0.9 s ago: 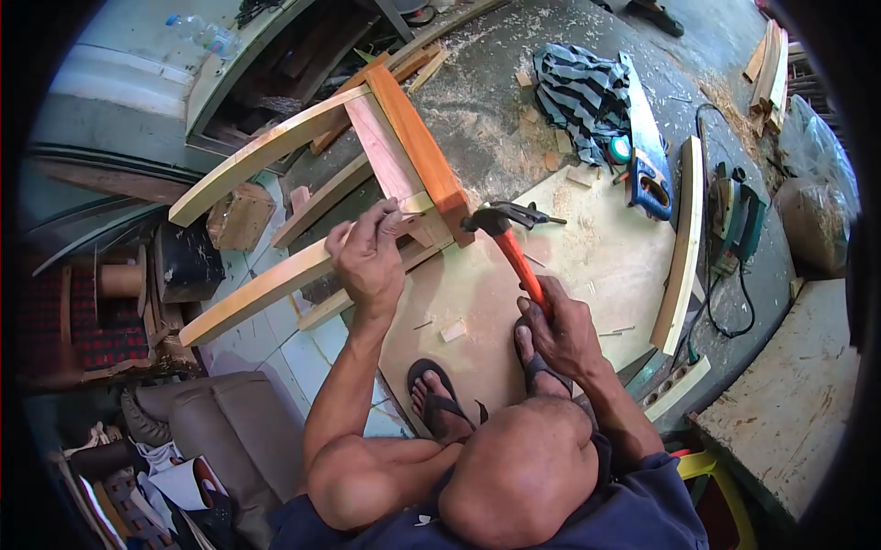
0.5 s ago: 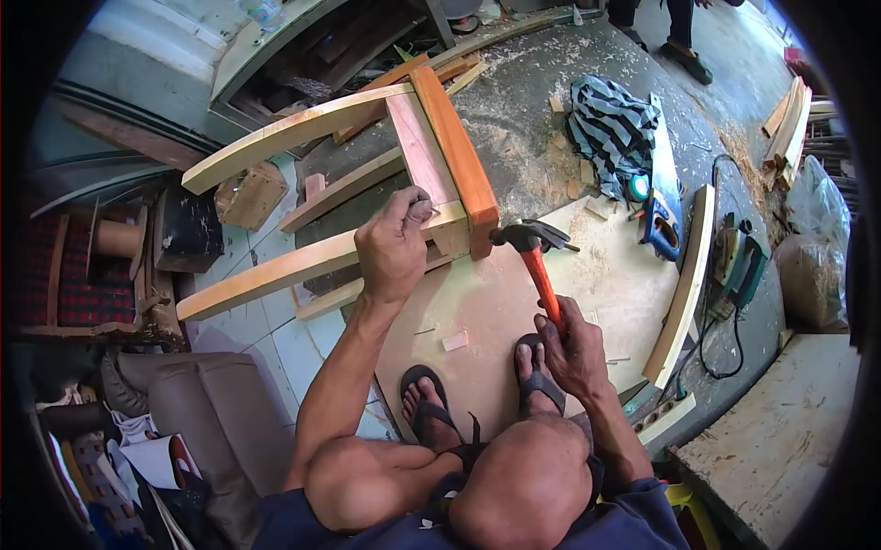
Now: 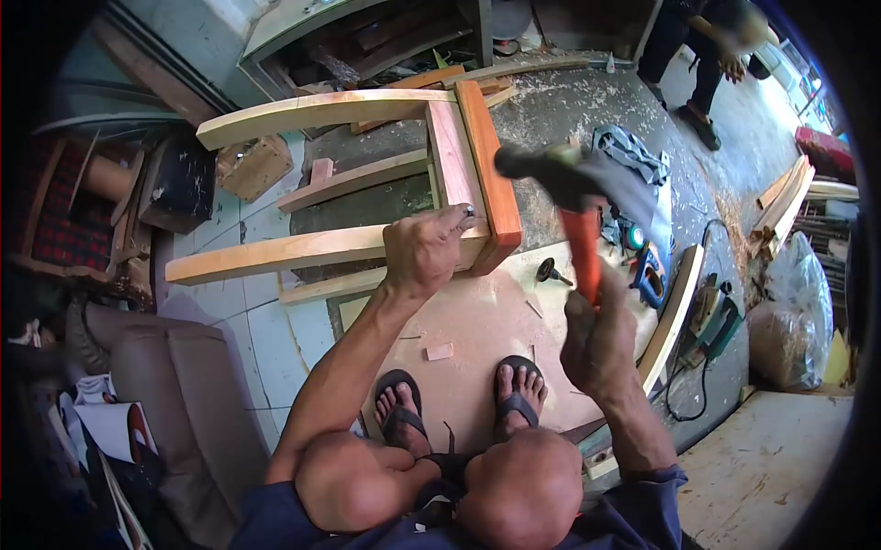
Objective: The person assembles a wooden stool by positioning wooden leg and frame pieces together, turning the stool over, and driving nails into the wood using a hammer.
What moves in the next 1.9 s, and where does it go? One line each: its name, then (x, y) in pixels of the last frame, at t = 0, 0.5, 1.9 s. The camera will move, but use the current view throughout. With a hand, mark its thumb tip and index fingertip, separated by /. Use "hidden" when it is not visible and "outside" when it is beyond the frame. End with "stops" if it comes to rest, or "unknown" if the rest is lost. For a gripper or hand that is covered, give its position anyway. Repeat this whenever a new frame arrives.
claw hammer with orange handle: (581, 227) (525, 223) hidden
left hand: (468, 214)/(468, 211) (461, 224)/(466, 217) (406, 231)/(403, 234)
right hand: (561, 299)/(572, 257) (555, 293)/(555, 274) (531, 322)/(538, 312)

